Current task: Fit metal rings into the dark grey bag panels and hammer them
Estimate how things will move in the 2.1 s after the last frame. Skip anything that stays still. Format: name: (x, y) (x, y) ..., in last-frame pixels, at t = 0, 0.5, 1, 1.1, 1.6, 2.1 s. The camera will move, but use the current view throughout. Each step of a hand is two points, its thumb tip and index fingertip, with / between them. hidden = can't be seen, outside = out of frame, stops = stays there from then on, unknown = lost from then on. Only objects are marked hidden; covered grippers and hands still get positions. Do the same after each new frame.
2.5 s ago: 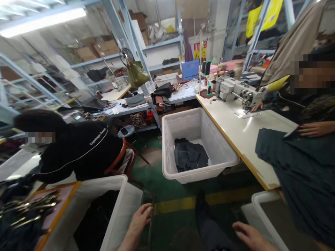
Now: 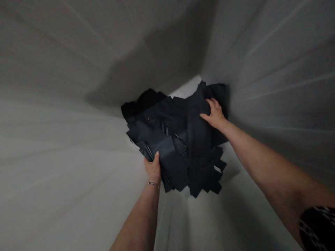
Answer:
bundle of dark grey bag panels: (177, 138) (175, 134) (185, 158) (189, 166) (205, 168) (206, 170)
left hand: (158, 152)/(150, 152) (153, 143)/(158, 144) (174, 159)/(178, 161) (179, 164)/(182, 165) (199, 171)/(193, 166) (199, 171)/(195, 166)
right hand: (201, 116)/(206, 102) (191, 124)/(201, 110) (193, 166)/(194, 159) (194, 171)/(193, 166) (208, 184)/(216, 174) (209, 171)/(203, 171)

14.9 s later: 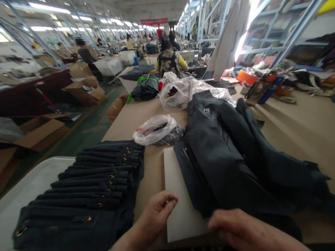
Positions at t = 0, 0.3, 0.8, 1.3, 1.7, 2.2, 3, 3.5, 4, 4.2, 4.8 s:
dark grey zippered bag panel: (195, 178) (198, 185) (174, 218) (184, 240) (171, 193) stops
dark grey zippered bag panel: hidden hidden hidden hidden (223, 147) (226, 149) outside (188, 230) (189, 220) stops
dark grey zippered bag panel: hidden hidden hidden hidden hidden hidden hidden hidden hidden (222, 145) (207, 146)
left hand: (176, 204)/(178, 206) (183, 202)/(187, 204) (154, 208)/(159, 186) (163, 196)/(166, 195) (180, 199)/(184, 185) (179, 198)/(183, 185) (165, 225)/(158, 231) (167, 185)/(163, 188) (191, 209)/(195, 202) (193, 214)/(196, 204) (192, 215)/(195, 205)

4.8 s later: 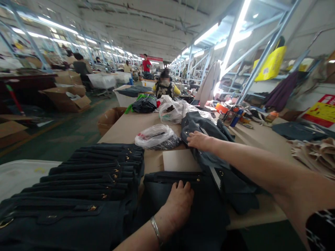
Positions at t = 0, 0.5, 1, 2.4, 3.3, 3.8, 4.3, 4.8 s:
dark grey zippered bag panel: (202, 143) (198, 178) (177, 230) (173, 195) stops
dark grey zippered bag panel: hidden hidden hidden (214, 169) (215, 171) (224, 174) (246, 188) (230, 200)
left hand: (191, 202)/(192, 195) (188, 177)/(193, 160) (166, 190)/(164, 191) (179, 189)/(187, 180) (184, 189)/(186, 183) (217, 164)/(218, 153) (216, 176)/(214, 163) (203, 207)/(205, 210)
right hand: (194, 144)/(193, 147) (191, 154)/(189, 147) (212, 195)/(214, 196) (215, 155)/(201, 154) (198, 158)/(197, 159) (210, 136)/(210, 139) (235, 157)/(208, 147) (243, 195)/(230, 180)

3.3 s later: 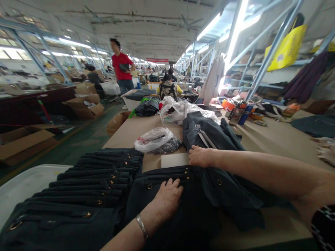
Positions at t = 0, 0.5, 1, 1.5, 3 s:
dark grey zippered bag panel: (215, 178) (215, 188) (233, 212) (221, 220) (172, 202)
left hand: (179, 198)/(182, 191) (205, 177)/(207, 164) (202, 193)/(201, 176) (190, 226)/(190, 230) (176, 203)/(188, 194)
right hand: (196, 164)/(196, 165) (201, 143)/(203, 146) (216, 174)/(191, 159) (233, 218)/(219, 198) (220, 151)/(218, 153)

